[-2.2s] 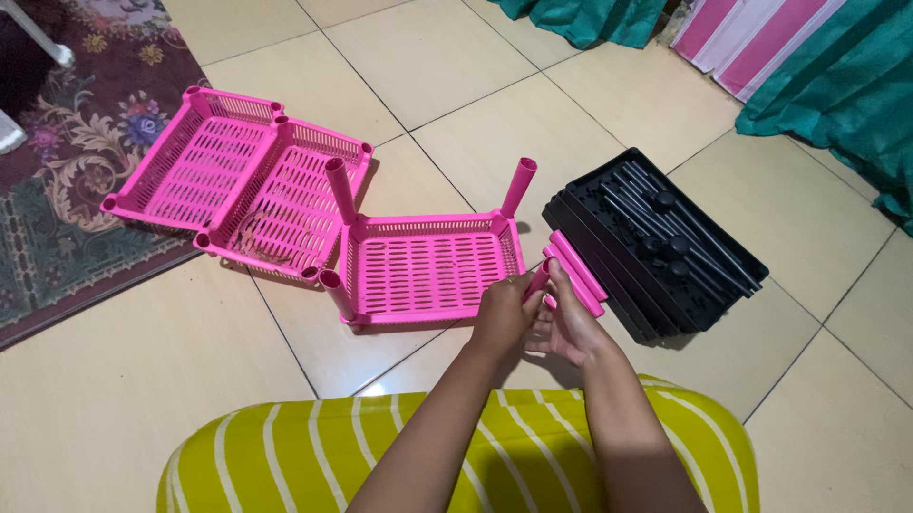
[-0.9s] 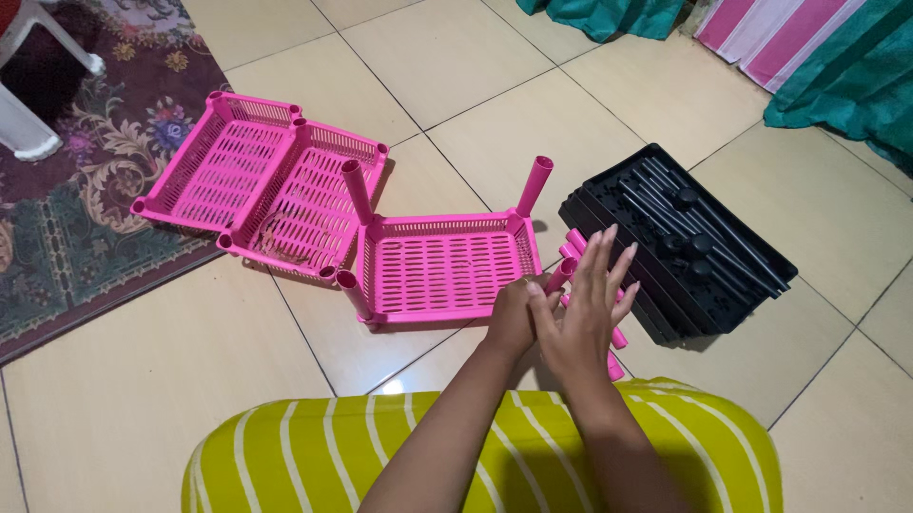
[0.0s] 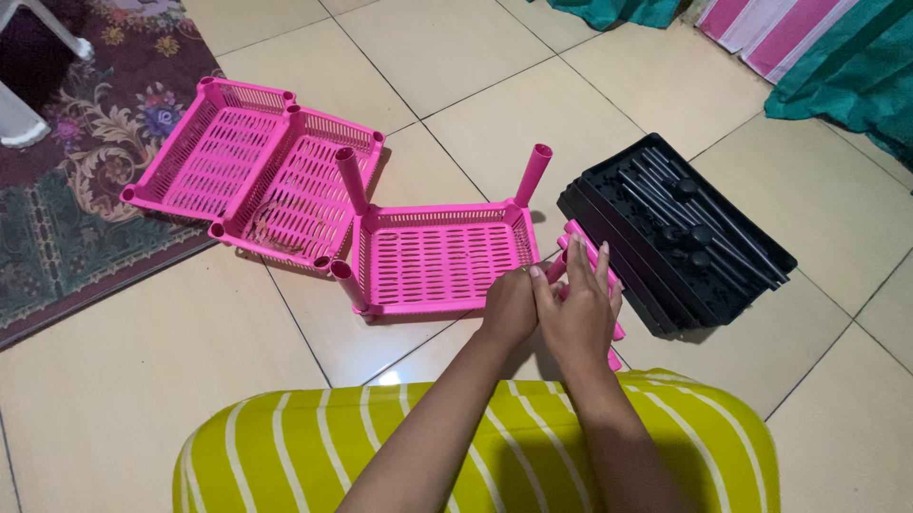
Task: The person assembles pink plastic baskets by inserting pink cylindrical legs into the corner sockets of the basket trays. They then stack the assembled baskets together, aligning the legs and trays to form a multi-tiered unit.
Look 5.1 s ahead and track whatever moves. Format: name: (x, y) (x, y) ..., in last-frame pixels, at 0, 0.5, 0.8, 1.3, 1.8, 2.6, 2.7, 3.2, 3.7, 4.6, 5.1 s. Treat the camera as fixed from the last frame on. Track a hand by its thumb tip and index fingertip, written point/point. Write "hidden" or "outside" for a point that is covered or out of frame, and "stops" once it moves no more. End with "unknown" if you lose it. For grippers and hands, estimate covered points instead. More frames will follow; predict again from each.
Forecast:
pink basket tray with brown stain: (304, 188) (304, 188) (304, 188) (307, 192) (212, 89) (458, 153) (465, 154) (435, 162) (433, 175) (433, 196) (431, 201)
left hand: (552, 282)/(547, 273) (313, 203)/(293, 188) (300, 257)/(305, 270) (315, 251)/(314, 261) (263, 221)/(258, 220) (314, 228)/(334, 235) (279, 230)/(315, 235) (312, 239)/(366, 249) (327, 235)/(364, 243) (362, 238)/(366, 248) (362, 238)/(366, 251)
right hand: (533, 274)/(577, 236) (546, 278)/(581, 239) (562, 284)/(587, 245) (486, 325)/(483, 305) (487, 321)/(483, 305) (487, 215)/(468, 205) (496, 209)/(476, 201) (474, 212)/(456, 210) (467, 222)/(454, 219) (467, 234)/(453, 230) (468, 234)/(457, 233)

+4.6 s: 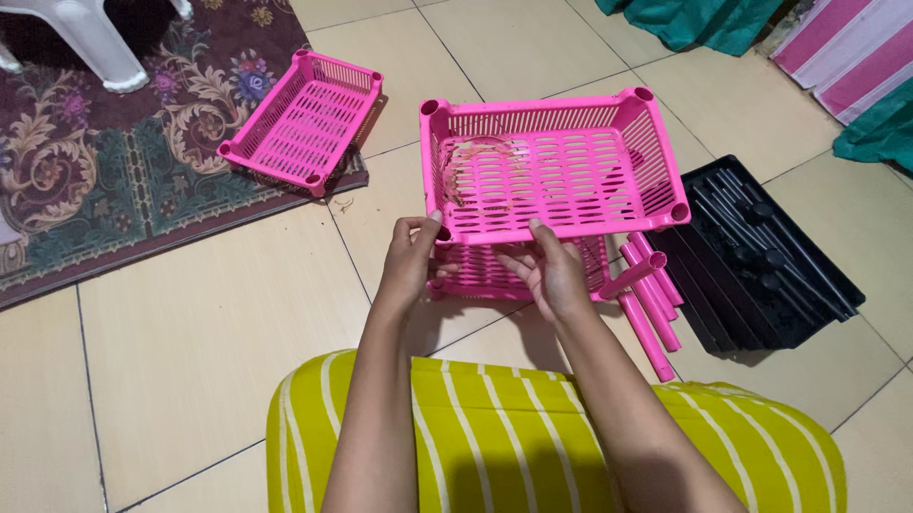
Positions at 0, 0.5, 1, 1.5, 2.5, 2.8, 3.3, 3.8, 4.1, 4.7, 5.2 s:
pink basket tray with upright legs: (506, 265) (506, 265) (510, 265) (519, 261) (553, 258) (561, 265) (561, 262) (563, 261) (563, 261) (563, 261) (558, 279)
pink basket tray with brown stain: (546, 171) (543, 176) (545, 178) (545, 180) (574, 173) (580, 177) (580, 181) (585, 176) (585, 177) (582, 180) (574, 182)
pink cylindrical leg: (632, 275) (632, 275) (637, 264) (644, 251) (642, 121) stops
left hand: (436, 215)/(433, 227) (437, 215)/(435, 229) (443, 221)/(446, 248) (466, 231)/(460, 256) (500, 259)/(470, 218) (523, 264)/(504, 227) (536, 275)/(512, 242) (530, 271)/(515, 252) (531, 284)/(515, 260) (511, 240)/(534, 258) (501, 239)/(520, 250)
right hand: (537, 222)/(521, 219) (537, 224)/(522, 222) (543, 225)/(528, 222) (534, 229)/(519, 236) (653, 224)/(618, 237) (673, 230)/(691, 220) (549, 267)/(554, 250) (546, 266)/(551, 253) (543, 266)/(549, 253) (537, 271)/(544, 248) (701, 246)/(631, 264)

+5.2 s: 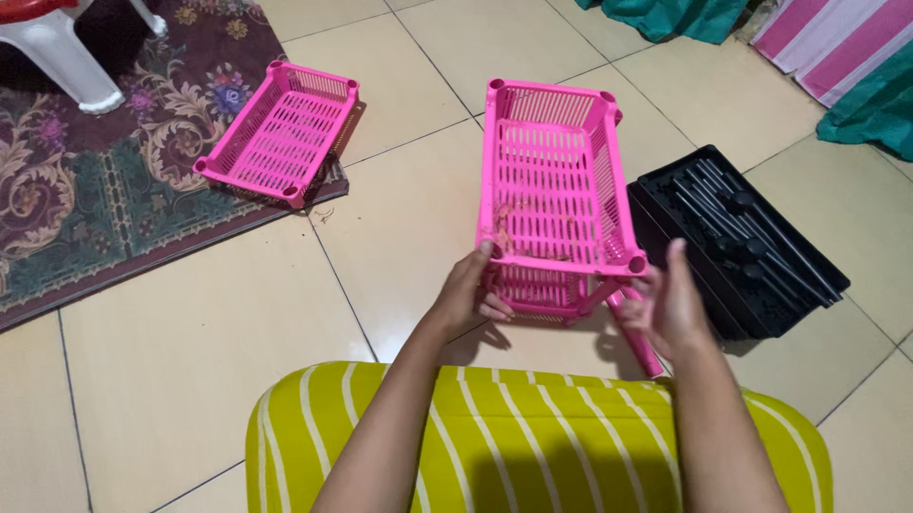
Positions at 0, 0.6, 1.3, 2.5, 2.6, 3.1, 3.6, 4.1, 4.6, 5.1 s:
pink basket tray with upright legs: (542, 278) (531, 278) (528, 280) (530, 283) (529, 282) (536, 267) (520, 254) (521, 249) (501, 267) (540, 261)
pink basket tray with brown stain: (553, 180) (540, 178) (538, 175) (538, 181) (537, 182) (541, 169) (543, 194) (546, 176) (515, 203) (564, 191)
left hand: (483, 241)/(504, 250) (455, 232)/(485, 253) (463, 234)/(487, 256) (464, 237)/(463, 241) (464, 239)/(464, 242) (473, 244)/(482, 265) (514, 277)/(529, 297) (460, 254)/(471, 256) (407, 228)/(397, 213) (489, 272)/(470, 236)
right hand: (682, 239)/(615, 259) (615, 254)/(569, 268) (605, 258)/(578, 274) (605, 255)/(563, 270) (604, 255)/(563, 269) (623, 245)/(626, 241) (570, 283)/(587, 293) (542, 284)/(592, 268) (590, 275)/(622, 253) (557, 283)/(554, 279)

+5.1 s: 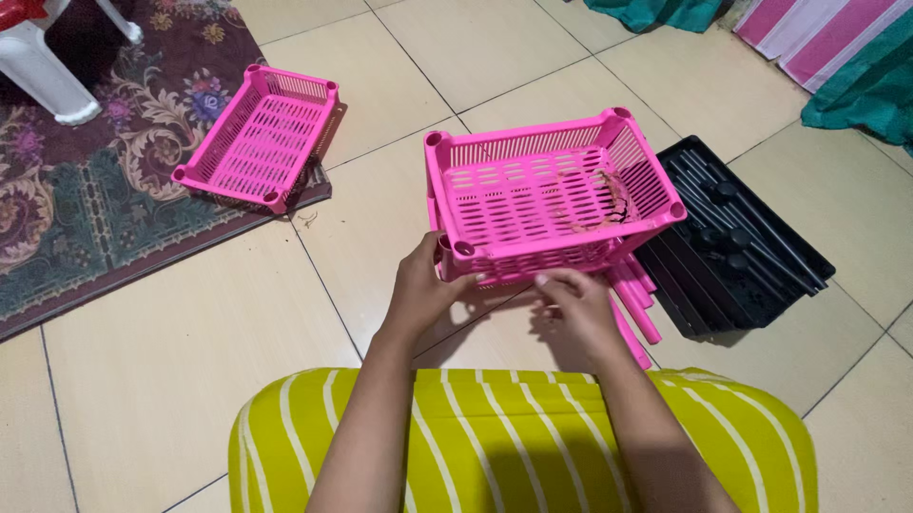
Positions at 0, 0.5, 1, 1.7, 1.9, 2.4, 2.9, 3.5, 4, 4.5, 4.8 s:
pink basket tray with upright legs: (525, 261) (528, 263) (524, 266) (519, 261) (519, 261) (519, 261) (519, 261) (519, 261) (512, 266) (495, 263) (502, 267)
pink basket tray with brown stain: (546, 190) (548, 195) (551, 195) (541, 181) (540, 177) (540, 186) (539, 186) (538, 185) (535, 188) (518, 167) (523, 171)
pink cylindrical leg: hidden hidden (426, 193) (414, 183) (414, 183) (414, 183) (414, 183) (414, 183) (409, 185) (427, 256) (433, 260)
left hand: (474, 274)/(454, 238) (479, 287)/(464, 254) (467, 285)/(468, 264) (469, 290)/(471, 272) (468, 291)/(469, 278) (463, 256)/(477, 266) (468, 247)/(477, 251) (466, 248)/(450, 244) (434, 240)/(435, 236) (396, 235)/(423, 240) (410, 233)/(441, 231)
right hand: (544, 282)/(541, 278) (508, 269)/(497, 284) (518, 257)/(510, 268) (513, 249)/(508, 259) (510, 251)/(507, 261) (507, 251)/(502, 262) (501, 252)/(496, 261) (499, 256)/(493, 266) (498, 259)/(485, 261) (601, 226)/(589, 231) (602, 242)/(600, 245)

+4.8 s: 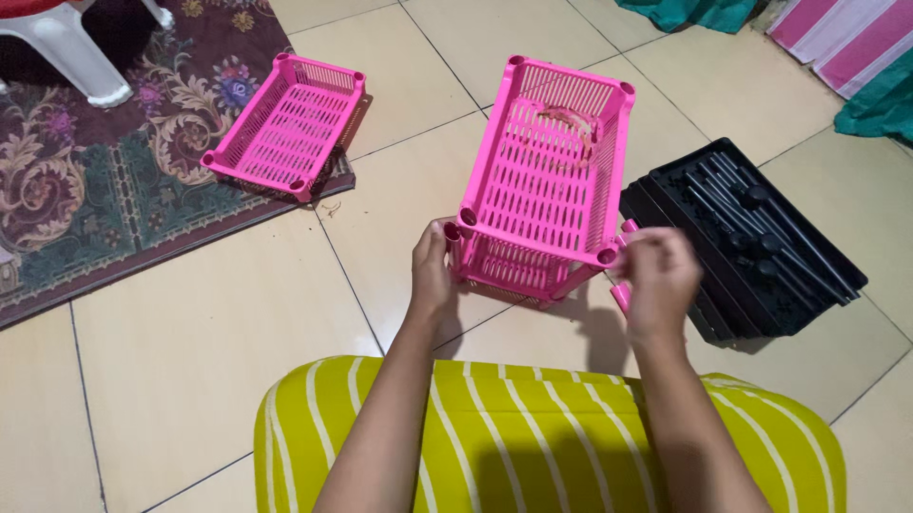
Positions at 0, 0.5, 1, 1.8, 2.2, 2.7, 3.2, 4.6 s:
pink basket tray with upright legs: (524, 259) (504, 227) stops
pink basket tray with brown stain: (549, 164) (529, 164) (529, 167) (527, 165) (527, 164) (524, 163) (526, 165) (524, 172)
pink cylindrical leg: (455, 249) (519, 290) (533, 289) (527, 282) (529, 282) (527, 281) (529, 287) (536, 290)
left hand: (433, 222)/(463, 222) (521, 286)/(523, 270) (539, 296)/(535, 273) (532, 285)/(529, 268) (530, 282)/(528, 275) (533, 283)/(526, 274) (535, 282)/(511, 249) (526, 272)/(544, 244)
right hand: (628, 238)/(625, 241) (589, 261)/(595, 248) (568, 273)/(550, 280) (550, 290)/(553, 260) (559, 290)/(555, 260) (558, 294)/(556, 257) (574, 277)/(568, 267) (557, 269)/(533, 271)

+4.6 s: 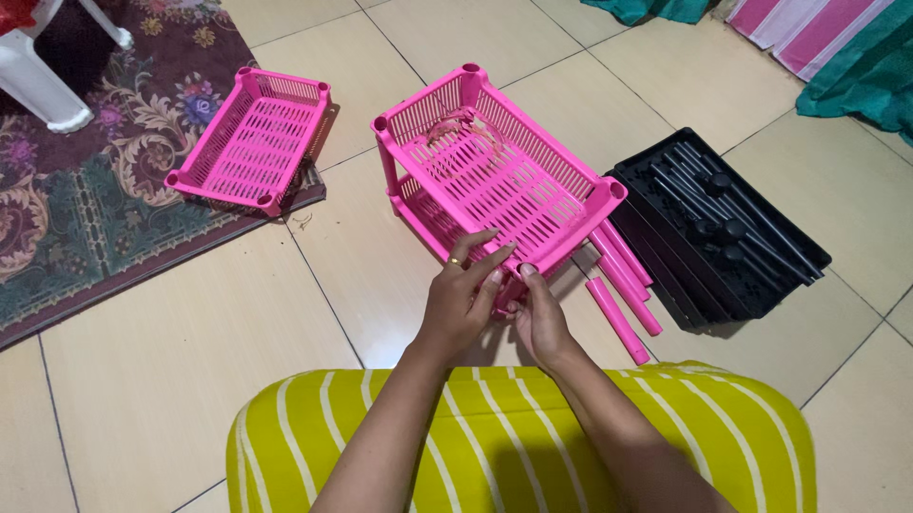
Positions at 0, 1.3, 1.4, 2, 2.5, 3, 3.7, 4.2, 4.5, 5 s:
pink basket tray with upright legs: (474, 228) (477, 222) (476, 222) (470, 220) (500, 246) (530, 286) stops
pink basket tray with brown stain: (494, 174) (491, 151) (490, 150) (481, 147) (516, 176) (536, 221) stops
clean pink basket tray: (253, 141) (250, 122) (250, 124) (250, 149) (307, 247) (333, 273) stops
pink cylindrical leg: (508, 292) (517, 278) (520, 277) (528, 267) (587, 275) (631, 273) stops
pink cylindrical leg: (618, 321) (618, 321) (618, 321) (618, 321) (618, 321) (618, 321) (696, 244) (682, 214) (598, 237) (476, 248)
left hand: (496, 274)/(512, 246) (250, 186)/(258, 203) (239, 186)/(260, 194) (274, 206)/(275, 209) (359, 293)/(369, 314) (374, 310)/(374, 350) (382, 310)/(391, 315) (420, 283)/(421, 276) (402, 288)/(418, 279) (413, 279)/(439, 275)
right hand: (531, 269)/(507, 272) (564, 266)/(534, 271) (570, 267)/(540, 271) (580, 254)/(546, 263) (623, 240)/(587, 261) (689, 224)/(646, 239) (677, 265)/(685, 270) (685, 247)/(651, 226) (566, 258)/(571, 234) (469, 278)/(478, 250)

